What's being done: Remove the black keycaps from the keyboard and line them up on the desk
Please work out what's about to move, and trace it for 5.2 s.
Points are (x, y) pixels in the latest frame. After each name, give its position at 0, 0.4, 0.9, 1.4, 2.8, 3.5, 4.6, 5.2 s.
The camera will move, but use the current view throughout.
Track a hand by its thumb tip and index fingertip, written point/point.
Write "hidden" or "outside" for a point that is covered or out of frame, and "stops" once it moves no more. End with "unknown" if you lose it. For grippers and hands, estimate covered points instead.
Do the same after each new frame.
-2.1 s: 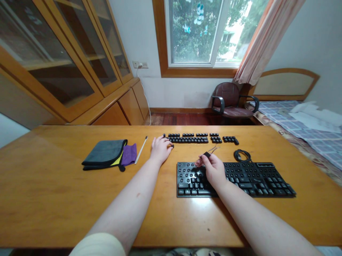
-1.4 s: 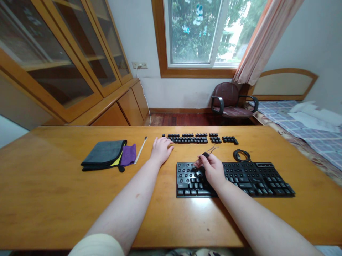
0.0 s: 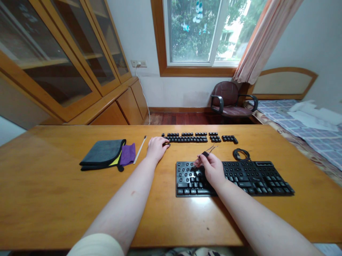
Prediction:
black wire keycap puller: (205, 154) (205, 154) (205, 154) (205, 155) (205, 156) (195, 171) (203, 161) (200, 168)
left hand: (169, 145)/(169, 142) (168, 145)/(168, 144) (170, 147)/(171, 145) (170, 147)/(171, 146) (167, 143)/(168, 141) (199, 197)/(195, 165) (194, 174)/(194, 166) (193, 174)/(189, 168)
right hand: (201, 156)/(198, 158) (201, 155)/(198, 157) (201, 155)/(198, 158) (201, 155)/(197, 158) (200, 156)/(196, 160) (192, 174)/(191, 176) (199, 163)/(196, 166) (195, 170)/(191, 169)

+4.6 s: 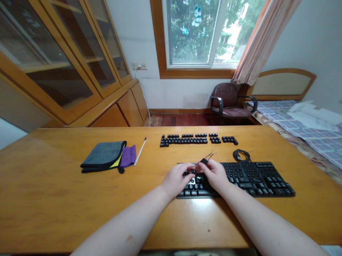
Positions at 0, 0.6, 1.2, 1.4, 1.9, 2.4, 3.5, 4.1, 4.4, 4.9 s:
black wire keycap puller: (204, 162) (200, 170) (203, 160) (206, 159) (209, 157) (209, 158) (208, 158) (208, 158) (208, 158) (204, 162)
black keycap: hidden (192, 171) (186, 161) (184, 158) (180, 151) (174, 149) (170, 146) stops
left hand: (194, 176)/(195, 168) (193, 175)/(190, 170) (194, 174)/(200, 170) (197, 173)/(200, 168) (182, 155)/(183, 153) (176, 151)/(175, 151) (171, 146)/(172, 146) (170, 146)/(171, 145) (170, 146)/(171, 145) (178, 150)/(180, 146)
right hand: (199, 164)/(197, 168) (196, 171)/(192, 171) (198, 162)/(197, 165) (201, 160)/(200, 163) (204, 157)/(203, 161) (203, 158)/(203, 164) (203, 159)/(202, 164) (203, 159)/(202, 164) (203, 159)/(202, 165) (200, 163)/(200, 168)

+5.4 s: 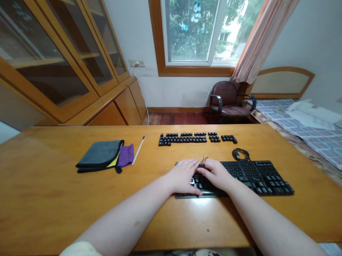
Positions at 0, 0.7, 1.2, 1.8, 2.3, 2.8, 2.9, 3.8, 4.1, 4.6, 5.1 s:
black wire keycap puller: (202, 166) (200, 170) (205, 166) (211, 154) (216, 151) stops
black keycap: hidden hidden hidden (197, 167) (192, 160) (175, 151) (174, 149) (172, 146) stops
right hand: (199, 169)/(194, 169) (197, 176)/(195, 177) (202, 170)/(198, 172) (207, 154)/(205, 158) (214, 150)/(210, 154) (212, 153)/(209, 156) stops

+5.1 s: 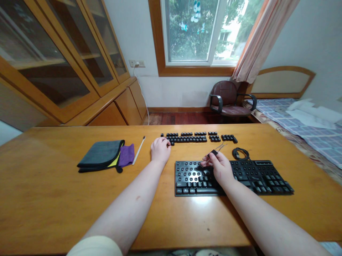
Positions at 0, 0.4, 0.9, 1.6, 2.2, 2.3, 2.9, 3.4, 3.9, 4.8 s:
black wire keycap puller: (214, 152) (214, 152) (214, 152) (214, 152) (214, 153) (214, 153) (212, 154) (201, 168) (201, 171) (209, 155)
left hand: (169, 146)/(170, 146) (170, 147)/(170, 146) (173, 148)/(173, 147) (171, 146)/(173, 145) (171, 147)/(173, 142) (171, 147)/(173, 143) (174, 147)/(175, 141) (205, 194)/(203, 164) (200, 195)/(201, 162) (198, 170)/(202, 166)
right hand: (210, 153)/(207, 157) (210, 153)/(207, 157) (210, 153)/(207, 157) (211, 154)/(208, 157) (211, 154)/(207, 158) (211, 154)/(207, 158) (208, 155)/(205, 160) (199, 172)/(198, 175) (197, 175)/(197, 178) (203, 157)/(201, 161)

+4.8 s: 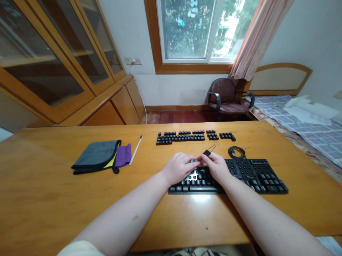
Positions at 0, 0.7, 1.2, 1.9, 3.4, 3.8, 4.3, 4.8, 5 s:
black wire keycap puller: (207, 154) (202, 157) (206, 154) (206, 154) (200, 168) (200, 165) (200, 170) (211, 150) (208, 152)
black keycap: (194, 162) (195, 163) (174, 151) (174, 143) stops
left hand: (196, 169)/(200, 165) (195, 167)/(199, 164) (174, 150)/(176, 149) (174, 148)/(175, 143) (204, 194)/(200, 161) (201, 192)/(198, 161) (201, 193)/(199, 161) (198, 170)/(197, 155) (197, 167)/(201, 161)
right hand: (201, 155)/(199, 160) (197, 159)/(195, 163) (201, 155)/(198, 160) (201, 155)/(198, 159) (197, 174)/(198, 177) (197, 167)/(197, 172) (198, 174)/(196, 176) (205, 152)/(203, 157) (203, 154)/(202, 159)

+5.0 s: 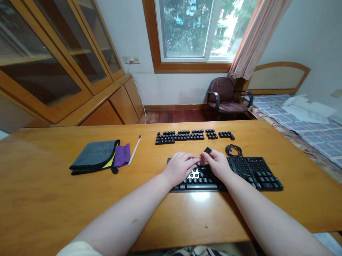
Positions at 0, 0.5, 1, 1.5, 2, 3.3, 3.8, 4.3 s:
black keycap: hidden (197, 161) (197, 161) (197, 160) (180, 144) (180, 144) (181, 144) (177, 141)
left hand: (196, 166)/(200, 160) (196, 167)/(200, 165) (196, 167)/(200, 164) (195, 168)/(200, 165) (180, 145)/(181, 142) (179, 146)/(181, 144) (183, 145)/(183, 143) (179, 143)/(179, 141)

